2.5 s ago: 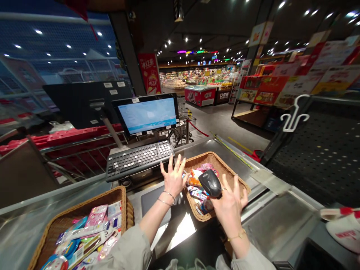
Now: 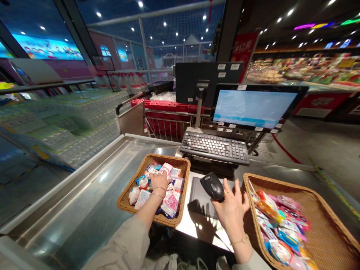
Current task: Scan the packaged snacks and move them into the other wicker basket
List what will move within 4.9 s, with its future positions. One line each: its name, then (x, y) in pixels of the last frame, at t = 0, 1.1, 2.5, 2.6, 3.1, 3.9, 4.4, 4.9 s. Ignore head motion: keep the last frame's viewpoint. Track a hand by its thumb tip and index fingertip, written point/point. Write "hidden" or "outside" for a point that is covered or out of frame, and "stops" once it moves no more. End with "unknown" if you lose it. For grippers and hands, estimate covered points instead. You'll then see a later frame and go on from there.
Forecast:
black handheld barcode scanner: (213, 186) (218, 190) (215, 191) (215, 191) (213, 191) (214, 193) (215, 193) (239, 197)
long white snack stick pack with purple end: (170, 178) (168, 180) (177, 169) (177, 168) (187, 169) (194, 169) (196, 169) (211, 168)
left hand: (171, 179)/(164, 174) (166, 185)/(165, 180) (172, 174)/(174, 169) (172, 174)/(173, 169) (181, 174)/(182, 168) (188, 175)/(189, 169) (191, 174)/(192, 168) (206, 173)/(208, 167)
right hand: (217, 197)/(217, 188) (224, 202)/(223, 191) (222, 202)/(220, 193) (222, 202)/(220, 194) (221, 203)/(218, 197) (221, 203)/(219, 198) (223, 205)/(220, 199) (246, 210)/(244, 199)

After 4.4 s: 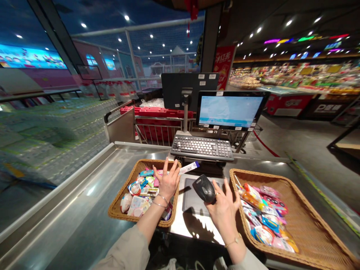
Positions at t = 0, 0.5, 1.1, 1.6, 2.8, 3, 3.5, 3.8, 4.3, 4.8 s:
black handheld barcode scanner: (204, 189) (224, 190) (252, 199) (282, 214) (293, 221) (273, 209) (234, 192) (216, 188) (205, 186) (205, 185)
long white snack stick pack with purple end: (186, 169) (199, 167) (220, 168) (237, 174) (275, 204) stops
left hand: (181, 174)/(182, 168) (195, 172)/(196, 166) (218, 174)/(219, 168) (237, 179)/(240, 173) (250, 185)/(253, 171) (237, 181)/(239, 167) (206, 178)/(206, 164) (190, 179)/(188, 165) (167, 178)/(164, 166) (153, 174)/(162, 168)
right hand: (211, 199)/(208, 194) (230, 200)/(229, 191) (255, 209)/(257, 202) (286, 226)/(289, 219) (297, 233)/(303, 226) (275, 218)/(278, 213) (239, 202)/(239, 193) (221, 199)/(222, 189) (209, 195)/(209, 189) (209, 193)/(209, 187)

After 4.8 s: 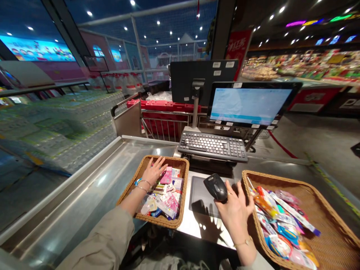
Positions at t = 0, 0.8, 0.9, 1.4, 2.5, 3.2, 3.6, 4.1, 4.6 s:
black handheld barcode scanner: (216, 187) (218, 187) (218, 187) (212, 187) (220, 193) (222, 195) stops
flat pink snack packet: (166, 176) (166, 176) (166, 176) (170, 177) (189, 169) (200, 170) stops
left hand: (160, 172)/(169, 166) (170, 174)/(173, 173) (169, 173)/(174, 172) (164, 175)/(170, 168) (182, 174)/(186, 162) (192, 174)/(198, 162) stops
right hand: (220, 197)/(220, 190) (219, 195)/(221, 192) (220, 195)/(221, 192) (216, 196)/(217, 192) (226, 204)/(224, 197) (229, 206)/(227, 196) (229, 206)/(227, 195) (228, 208)/(226, 199) (229, 209)/(227, 201)

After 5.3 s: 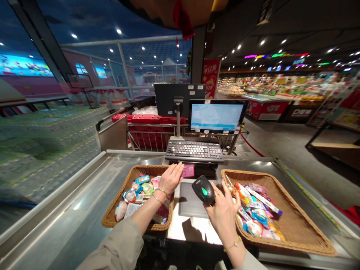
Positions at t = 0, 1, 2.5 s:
black handheld barcode scanner: (204, 191) (232, 196) (284, 219)
flat pink snack packet: (188, 171) (214, 171) (260, 181)
left hand: (182, 176)/(185, 165) (206, 175)/(210, 163) (244, 179)/(255, 171)
right hand: (209, 199)/(207, 193) (236, 206)/(239, 194) (291, 232)/(298, 219)

